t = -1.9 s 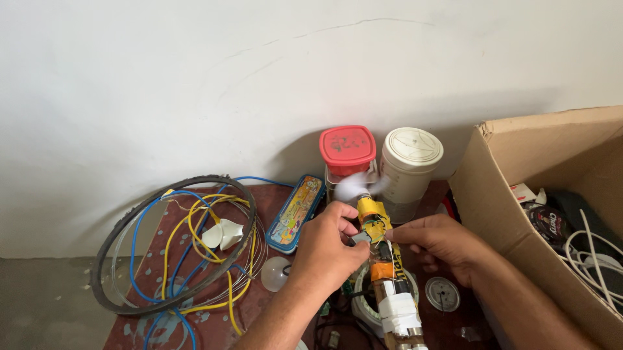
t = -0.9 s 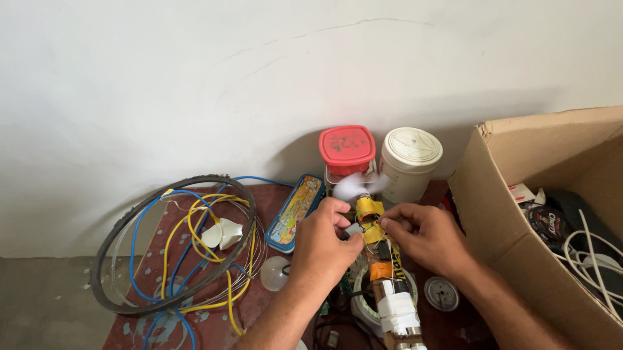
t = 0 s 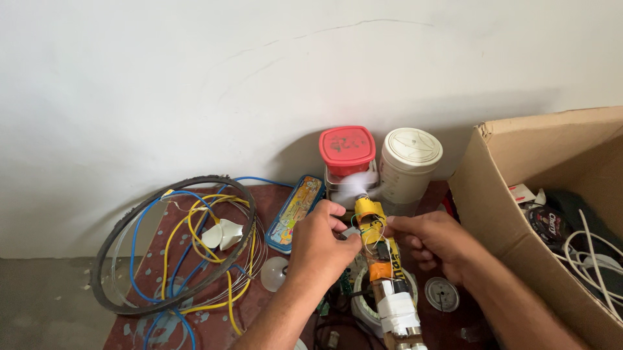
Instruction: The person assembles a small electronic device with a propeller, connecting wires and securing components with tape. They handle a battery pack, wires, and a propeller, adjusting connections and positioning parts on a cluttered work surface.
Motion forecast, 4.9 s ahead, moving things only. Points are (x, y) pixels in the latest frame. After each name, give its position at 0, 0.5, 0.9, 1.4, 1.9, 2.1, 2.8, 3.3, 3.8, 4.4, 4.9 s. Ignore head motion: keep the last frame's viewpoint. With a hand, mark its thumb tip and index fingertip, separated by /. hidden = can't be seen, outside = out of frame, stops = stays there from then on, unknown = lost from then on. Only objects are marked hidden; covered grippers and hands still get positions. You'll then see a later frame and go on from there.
right hand: (392, 223)/(388, 237) (386, 222)/(388, 237) (384, 225)/(395, 239) (383, 226)/(403, 240) (388, 220)/(386, 235) (388, 220)/(385, 234) (391, 220)/(393, 232) (393, 219)/(392, 230) (385, 220)/(387, 239) (381, 224)/(390, 242) (384, 228)/(393, 240)

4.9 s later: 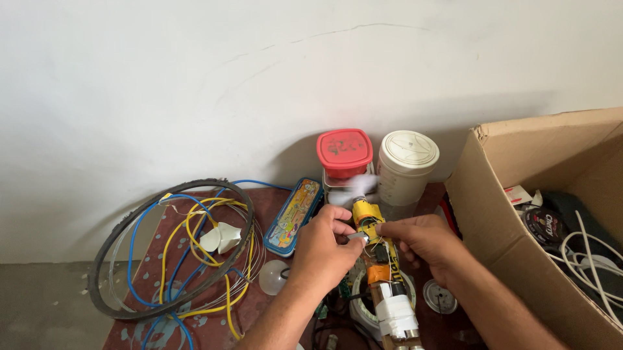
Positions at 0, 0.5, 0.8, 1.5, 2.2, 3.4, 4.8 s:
left hand: (362, 239)/(348, 217) (362, 239)/(347, 217) (361, 239)/(348, 217) (363, 241)/(352, 222) (361, 242)/(354, 224) (359, 238)/(350, 222) (360, 226)/(359, 228)

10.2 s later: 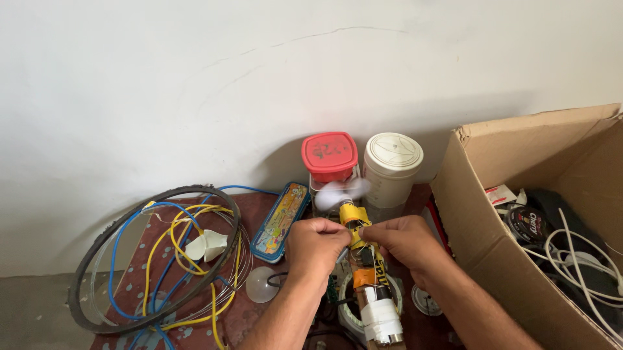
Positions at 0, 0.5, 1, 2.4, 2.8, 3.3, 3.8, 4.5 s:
small flat silver battery pack: (341, 256) (342, 254) (342, 253) (331, 242) (324, 240) (321, 244) hidden hidden
left hand: (348, 235)/(345, 233) (347, 234)/(345, 232) (347, 233)/(345, 231) (334, 253)/(329, 232) (323, 236)/(325, 225) (319, 234)/(327, 233) (347, 252)/(338, 255) (353, 245)/(344, 257)
right hand: (364, 232)/(365, 242) (364, 232)/(365, 242) (363, 232)/(365, 240) (368, 220)/(369, 239) (374, 221)/(374, 230) (381, 248)/(381, 247) (379, 255)/(375, 254) (378, 256)/(372, 255)

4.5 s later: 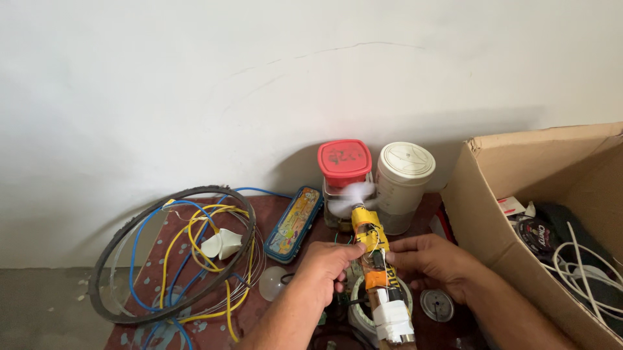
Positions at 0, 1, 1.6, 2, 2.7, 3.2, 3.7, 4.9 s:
small flat silver battery pack: hidden (328, 234) (348, 229) (342, 233) (348, 237) (349, 236) (350, 238) (350, 245)
left hand: (364, 247)/(355, 259) (340, 238)/(341, 243) (363, 235)/(361, 240) (359, 234)/(354, 233) (366, 243)/(351, 239) (366, 240)/(352, 236) (365, 242)/(353, 239) (362, 256)/(352, 240)
right hand: (388, 259)/(382, 258) (397, 243)/(394, 237) (377, 235)/(372, 228) (394, 218)/(391, 222) (387, 238)/(384, 249) (382, 237)/(386, 250) (379, 239)/(405, 253) (380, 240)/(389, 251)

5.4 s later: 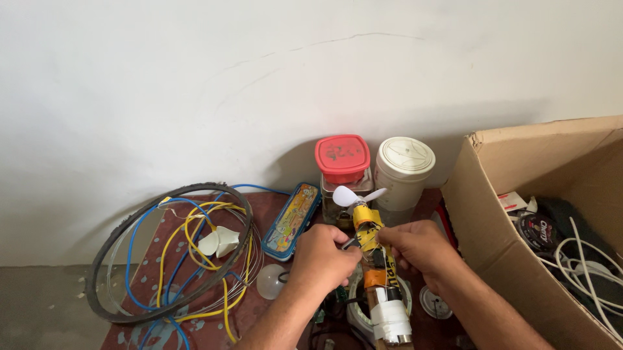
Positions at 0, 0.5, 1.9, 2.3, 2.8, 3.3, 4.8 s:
small flat silver battery pack: (348, 243) (344, 242) (355, 243) (355, 244) (355, 243) (360, 247) (355, 243)
left hand: (359, 249)/(352, 250) (358, 241)/(347, 244) (365, 245)/(349, 235) (366, 244)/(349, 237) (364, 246)/(348, 240) (369, 250)/(353, 243) (364, 245)/(348, 240)

